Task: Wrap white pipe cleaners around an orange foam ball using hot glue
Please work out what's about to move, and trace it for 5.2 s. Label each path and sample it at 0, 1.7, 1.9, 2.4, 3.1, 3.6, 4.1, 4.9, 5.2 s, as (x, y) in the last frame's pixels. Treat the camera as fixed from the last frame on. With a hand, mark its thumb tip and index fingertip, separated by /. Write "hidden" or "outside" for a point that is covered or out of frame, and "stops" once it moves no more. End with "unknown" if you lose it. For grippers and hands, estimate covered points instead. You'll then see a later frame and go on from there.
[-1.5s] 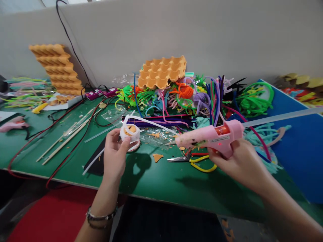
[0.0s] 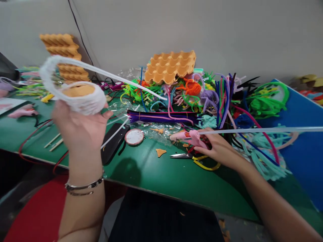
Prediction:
orange ball wrapped in white pipe cleaner: (81, 97) (149, 144) (154, 147) (165, 156) (173, 157) (176, 159) (176, 158) (178, 165) (179, 167)
left hand: (61, 90)/(83, 89) (144, 138)/(150, 135) (148, 140)/(154, 137) (161, 147)/(166, 146) (169, 144)/(177, 148) (173, 151)/(180, 151) (175, 150)/(182, 151) (181, 170)/(189, 159) (178, 170)/(188, 162)

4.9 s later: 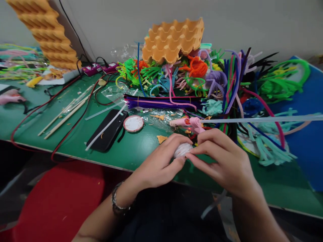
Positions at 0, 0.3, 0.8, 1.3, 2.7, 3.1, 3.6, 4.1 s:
orange ball wrapped in white pipe cleaner: (183, 151) (184, 154) (184, 163) (182, 162) (181, 151) (181, 153) (182, 166) (185, 171)
left hand: (185, 156)/(194, 145) (182, 156)/(193, 148) (178, 166)/(188, 152) (177, 168)/(185, 151) (179, 153)/(177, 142) (179, 154)/(175, 142) (179, 167)/(174, 152) (184, 174)/(177, 155)
right hand: (190, 152)/(191, 156) (193, 153)/(190, 156) (199, 156)/(196, 155) (198, 156)/(190, 157) (192, 146)/(185, 145) (193, 150)/(191, 149) (197, 164)/(192, 165) (199, 168)/(194, 172)

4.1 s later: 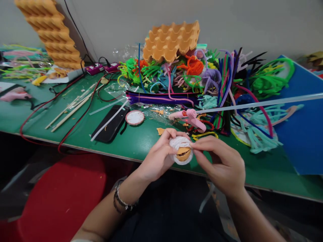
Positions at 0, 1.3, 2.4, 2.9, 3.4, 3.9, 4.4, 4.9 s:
orange ball wrapped in white pipe cleaner: (182, 151) (181, 140) (180, 136) (185, 143) (185, 146) (185, 141) (182, 132) (181, 129)
left hand: (181, 152)/(174, 138) (177, 142)/(185, 134) (178, 137)/(178, 128) (183, 146)/(187, 134) (183, 155)/(188, 134) (189, 151)/(184, 128) (187, 136)/(180, 121) (188, 136)/(184, 119)
right hand: (194, 148)/(189, 150) (190, 138)/(185, 138) (190, 146)/(186, 134) (180, 151)/(185, 133) (183, 152)/(184, 136) (180, 148)/(186, 133) (189, 140)/(187, 125) (186, 135)/(188, 122)

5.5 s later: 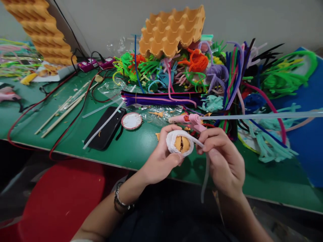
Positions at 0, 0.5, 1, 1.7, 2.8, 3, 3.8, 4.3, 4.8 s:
orange ball wrapped in white pipe cleaner: (180, 143) (182, 145) (183, 144) (188, 146) (187, 159) (183, 161) (186, 164) (197, 185) (152, 164)
left hand: (187, 156)/(180, 132) (186, 154)/(184, 133) (184, 146)/(183, 130) (188, 155)/(189, 129) (187, 164)/(184, 145) (183, 155)/(182, 146) (182, 165)/(190, 160) (198, 186)/(204, 189) (147, 159)/(158, 153)
right hand: (207, 146)/(201, 154) (207, 148)/(201, 154) (196, 152)/(196, 138) (191, 156)/(198, 132) (189, 169)/(192, 144) (187, 171)/(187, 149) (200, 153)/(192, 154) (194, 154)/(188, 156) (220, 139)/(215, 136)

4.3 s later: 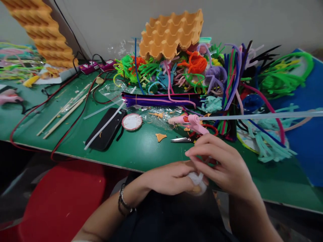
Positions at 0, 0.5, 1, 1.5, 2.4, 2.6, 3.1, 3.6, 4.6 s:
orange ball wrapped in white pipe cleaner: (197, 184) (153, 164) (102, 124) (155, 93) (181, 115) (182, 116) (181, 116) (181, 116) (178, 114)
pink hot glue gun: (190, 122) (190, 122) (190, 123) (216, 98) (228, 108) (226, 107) stops
left hand: (198, 186)/(203, 188) (147, 159)/(158, 152) (94, 121)/(97, 108) (150, 92)/(153, 85) (179, 115)/(184, 107) (179, 114)/(184, 107) (178, 116)/(183, 108) (178, 116)/(183, 109) (176, 114)/(181, 107)
right hand: (193, 154)/(187, 156) (219, 138)/(214, 136) (197, 132)/(195, 128) (213, 112)/(216, 115) (217, 118)/(226, 125) (215, 117)/(224, 123) (215, 118)/(222, 119) (218, 121)/(223, 122) (219, 120)/(223, 124)

